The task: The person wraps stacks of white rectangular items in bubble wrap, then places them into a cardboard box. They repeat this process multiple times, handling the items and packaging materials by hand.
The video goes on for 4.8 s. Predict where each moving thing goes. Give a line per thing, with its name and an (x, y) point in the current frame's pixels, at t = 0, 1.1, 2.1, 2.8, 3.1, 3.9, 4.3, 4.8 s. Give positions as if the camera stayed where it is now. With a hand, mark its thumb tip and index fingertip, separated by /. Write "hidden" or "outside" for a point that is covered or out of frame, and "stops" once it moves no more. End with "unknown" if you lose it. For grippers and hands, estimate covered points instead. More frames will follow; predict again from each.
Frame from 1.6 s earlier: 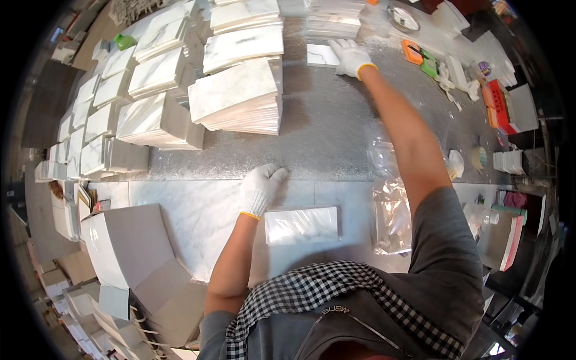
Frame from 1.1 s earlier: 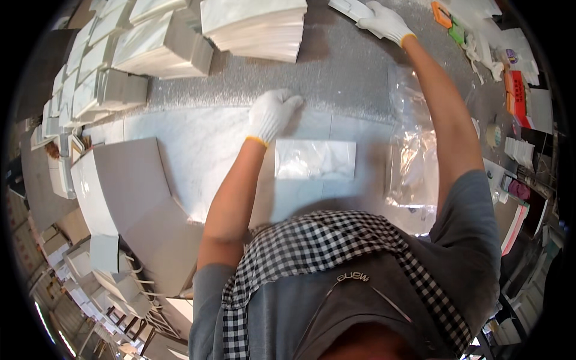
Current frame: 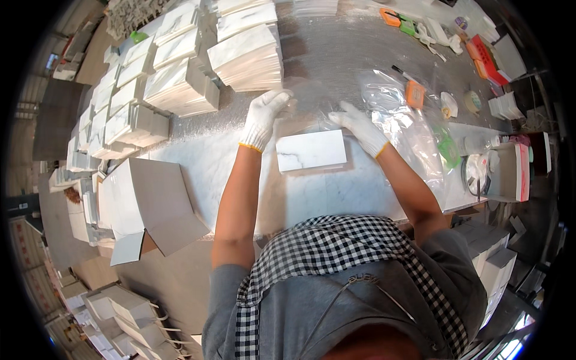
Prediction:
plastic-wrapped stack of white tiles: (311, 155) (312, 147) (313, 149) (306, 158) (309, 168) (313, 187) (333, 189) (286, 194)
left hand: (285, 96)/(291, 96) (299, 171)/(302, 129) (312, 175)/(305, 135) (294, 150)/(282, 142) (301, 176)/(278, 151) (315, 214)/(304, 174) (325, 208)/(325, 167) (298, 204)/(264, 174)
right hand: (331, 117)/(341, 103) (335, 174)/(328, 169) (351, 150)/(348, 139) (327, 156)/(329, 138) (328, 178)/(342, 134) (328, 210)/(344, 155) (332, 211)/(333, 164) (303, 206)/(270, 175)

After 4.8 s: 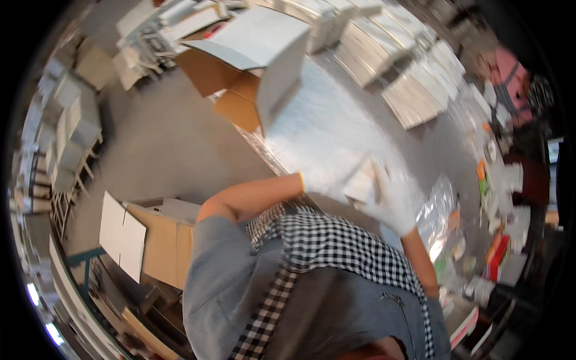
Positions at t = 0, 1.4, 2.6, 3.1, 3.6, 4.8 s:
plastic-wrapped stack of white tiles: (362, 183) (348, 166) (249, 75) hidden hidden (298, 89)
open white cardboard box: (252, 67) (252, 67) (281, 67) (276, 73) (269, 80) (276, 100)
left hand: (358, 198)/(372, 156) (335, 198)/(330, 148) (243, 70)/(253, 68) (280, 60)/(286, 52) (248, 65)/(259, 63) (292, 112)/(285, 95)
right hand: (360, 202)/(373, 161) (346, 196)/(348, 156) (301, 15)/(308, 22) (302, 20)/(309, 27) (303, 19)/(297, 33) (347, 101)/(338, 99)

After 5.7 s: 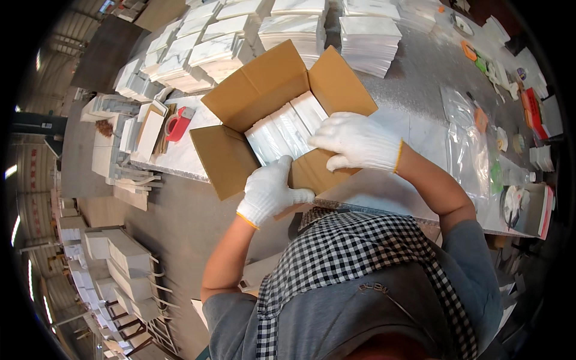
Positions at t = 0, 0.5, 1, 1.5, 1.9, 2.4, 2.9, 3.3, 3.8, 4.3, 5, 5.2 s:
open white cardboard box: (284, 128) (282, 118) (268, 113) (275, 111) (290, 113) (304, 117) (276, 116) (274, 116) (296, 118) (295, 117) (294, 112) (344, 118)
white cardboard liner sheet: (150, 132) (150, 132) (150, 132) (150, 132) (150, 132) (150, 133) (145, 101) (261, 106) (250, 117) (267, 118) (275, 114) (257, 129)
left hand: (313, 198)/(287, 170) (300, 172)/(285, 166) (266, 161)/(260, 158) (214, 147)/(196, 139) (154, 162)/(161, 162) (149, 154)/(152, 156) (113, 143)/(121, 146) (227, 135)/(230, 145) (212, 134)/(214, 140) (245, 144)/(237, 154) (281, 130)/(276, 127) (264, 137)/(257, 132)
right hand: (330, 157)/(321, 139) (325, 151)/(330, 144) (309, 150)/(314, 140) (298, 162)/(305, 143) (302, 164)/(312, 144) (304, 168)/(315, 148) (294, 164)/(306, 148) (285, 166)/(299, 152) (288, 157)/(296, 152) (293, 159)/(295, 155) (288, 157)/(286, 155) (307, 170)/(304, 162)

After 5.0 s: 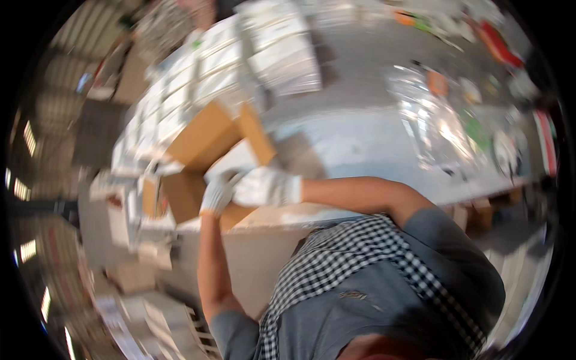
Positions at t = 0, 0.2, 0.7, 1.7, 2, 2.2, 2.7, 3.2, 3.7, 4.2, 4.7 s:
open white cardboard box: (220, 166) (232, 166) (227, 170) (206, 187) stops
white cardboard liner sheet: (234, 162) (208, 191) stops
clear plastic wrapping sheet: hidden hidden hidden hidden hidden hidden hidden hidden hidden (430, 133) (392, 173)
left hand: (240, 174)/(239, 172) (224, 185)/(221, 183) (248, 212)/(220, 218) (188, 195)/(182, 179) (184, 193)/(176, 184) (176, 197)/(168, 188) (347, 318)/(358, 247) (495, 309)/(493, 268) (506, 282)/(488, 251) (376, 188)/(377, 191) (397, 186)/(393, 172)
right hand: (246, 197)/(242, 196) (262, 204)/(255, 198) (275, 111)/(270, 114) (247, 191)/(251, 179) (256, 194)/(249, 182) (300, 177)/(295, 169) (440, 127)/(463, 114) (455, 122)/(464, 109) (466, 120)/(467, 111) (443, 135)/(443, 129) (382, 243)/(379, 239)

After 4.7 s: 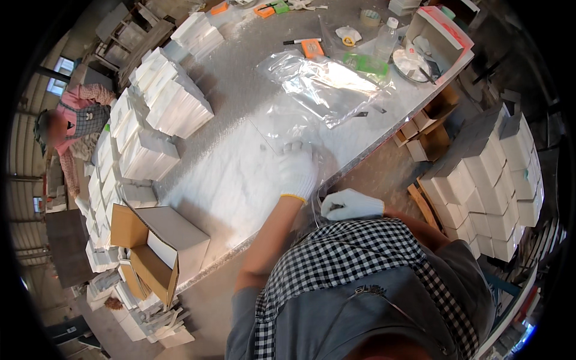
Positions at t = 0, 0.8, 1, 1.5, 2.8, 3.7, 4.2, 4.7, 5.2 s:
clear plastic wrapping sheet: (301, 148) (304, 174) (307, 174) (266, 187) (274, 176) (272, 167) (260, 151) (267, 142) (277, 144)
left hand: (315, 157)/(305, 147) (276, 165)/(274, 148) (269, 162)/(268, 151) (214, 143)/(214, 145) (271, 151)/(263, 149) (287, 157)/(275, 144) (288, 157)/(274, 144) (293, 152)/(275, 136) (259, 131)/(242, 121)
right hand: (330, 214)/(326, 212) (366, 196)/(361, 192) (385, 187)/(379, 183) (352, 209)/(348, 208) (287, 202)/(280, 189) (276, 151)/(273, 130) (251, 118)/(247, 109) (253, 105)/(252, 98) (253, 106)/(252, 99)

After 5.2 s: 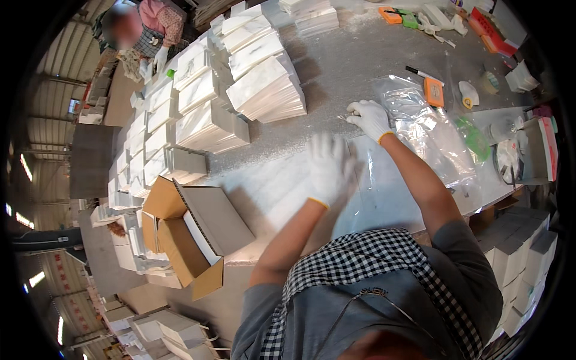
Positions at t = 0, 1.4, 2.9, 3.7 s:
clear plastic wrapping sheet: (357, 171) (352, 165) (354, 166) (351, 200)
white marble tile: hidden outside (297, 3) (345, 152)
left hand: (351, 159)/(339, 140) (361, 157)/(362, 142) (365, 163)/(367, 144) (351, 152)/(358, 138)
right hand: (349, 119)/(350, 111) (345, 78)/(345, 70) (297, 0)/outside (355, 164)/(335, 131)

